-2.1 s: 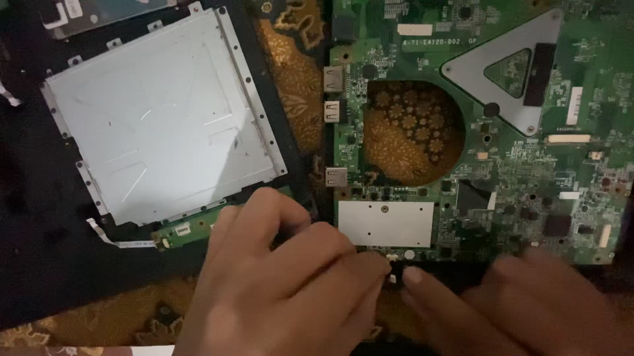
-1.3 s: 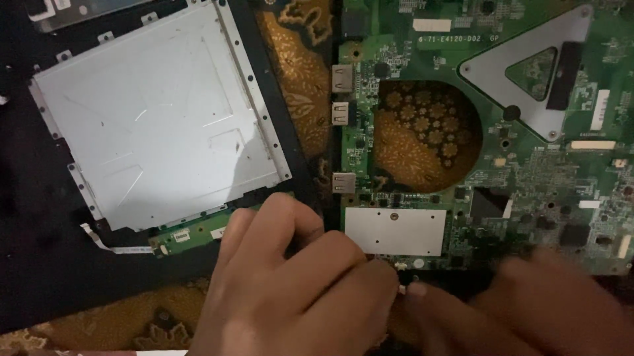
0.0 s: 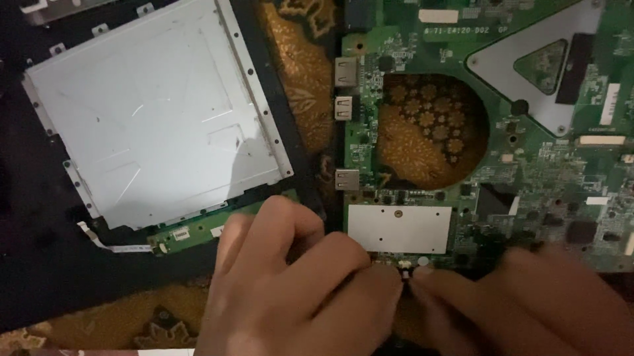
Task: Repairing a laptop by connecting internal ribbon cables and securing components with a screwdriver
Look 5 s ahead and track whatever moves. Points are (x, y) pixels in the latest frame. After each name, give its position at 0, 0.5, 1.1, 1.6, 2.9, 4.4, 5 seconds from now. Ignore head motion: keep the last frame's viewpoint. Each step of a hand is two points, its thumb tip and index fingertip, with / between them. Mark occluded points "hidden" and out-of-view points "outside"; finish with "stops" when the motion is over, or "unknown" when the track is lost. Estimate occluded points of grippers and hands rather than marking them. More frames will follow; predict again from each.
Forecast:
thin cable with small white connector: (405, 274) (408, 273) (404, 272) (408, 269) (447, 265) hidden hidden
left hand: (432, 278)/(399, 282) (425, 268)/(404, 280) (410, 254)/(399, 264) (402, 236)/(388, 271) (379, 303)/(421, 245) (397, 279)/(423, 253) (331, 163)/(355, 164)
right hand: (427, 315)/(417, 285) (428, 308)/(418, 279) (416, 303)/(411, 300) (420, 298)/(412, 287) (620, 254)/(633, 246) unknown

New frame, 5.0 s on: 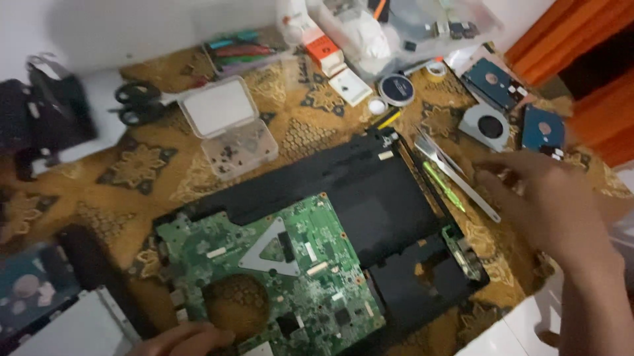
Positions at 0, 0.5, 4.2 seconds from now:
green precision screwdriver: (443, 186) hidden (394, 246)
left hand: (222, 348)/(246, 337) (229, 341)/(240, 318) unknown
right hand: (483, 177)/(482, 164) (447, 169)/(443, 162) (386, 264)/(400, 257)

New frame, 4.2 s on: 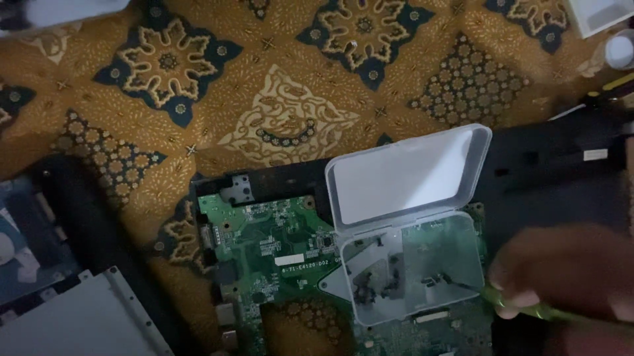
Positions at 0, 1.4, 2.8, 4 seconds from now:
green precision screwdriver: (545, 312) outside outside outside
right hand: (517, 327)/(532, 314) outside outside outside

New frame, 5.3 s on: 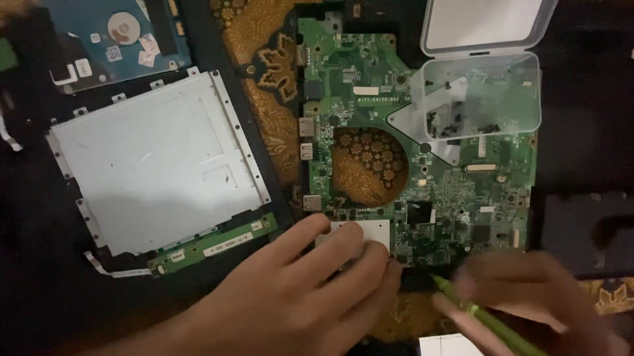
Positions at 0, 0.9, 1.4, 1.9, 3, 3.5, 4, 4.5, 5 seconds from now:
green precision screwdriver: (487, 319) (504, 309) outside (491, 323) (485, 319) (494, 323) (478, 289) (472, 302) (469, 285)
left hand: (395, 300)/(395, 273) (387, 288)/(407, 283) (397, 307)/(404, 297) (382, 309)/(399, 287) (404, 321)/(381, 314) (392, 305)/(390, 294) (401, 309)/(379, 304) (406, 309)/(384, 295) (408, 312)/(383, 300)
right hand: (507, 309)/(459, 274) (446, 290)/(504, 301) (452, 320)/outside (456, 329)/(457, 309) (456, 313)/(490, 346) (457, 314)/(501, 333) (478, 283)/(452, 269) (477, 293)/(435, 266) (472, 280)/(452, 259)

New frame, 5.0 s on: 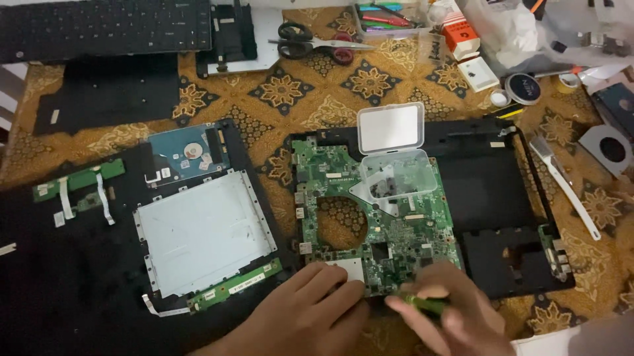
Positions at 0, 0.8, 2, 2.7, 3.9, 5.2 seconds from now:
green precision screwdriver: (426, 305) (397, 142) (533, 263) (533, 268) (514, 302) (518, 297)
left hand: (374, 308)/(359, 308) (369, 311)/(356, 310) (358, 321)/(373, 305) (352, 321)/(372, 305) (353, 320)/(373, 304) (361, 315)/(367, 303)
right hand: (426, 298)/(412, 288) (387, 161)/(415, 114) (516, 270)/(586, 247) (514, 276)/(580, 252) (498, 323)/(546, 293) (538, 300)/(499, 287)

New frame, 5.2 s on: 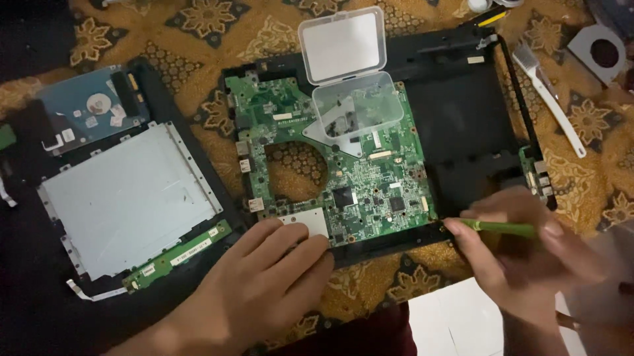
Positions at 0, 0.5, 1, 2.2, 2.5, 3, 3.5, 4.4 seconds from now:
green precision screwdriver: (495, 227) (504, 227) (506, 223) (499, 228) (500, 233) (483, 240) (483, 244) (498, 235)
left hand: (326, 270)/(330, 257) (326, 270)/(336, 257) (326, 275)/(336, 259) (335, 278)/(336, 264) (333, 276)/(336, 260) (340, 283)/(338, 264) (336, 283)/(339, 260) (341, 286)/(340, 263)
right hand: (517, 228)/(475, 220) (462, 233)/(553, 220) (459, 217)/(552, 195) (478, 229)/(490, 221) (464, 238)/(558, 216) (510, 231)/(456, 223) (454, 262)/(521, 246) (504, 247)/(485, 223)

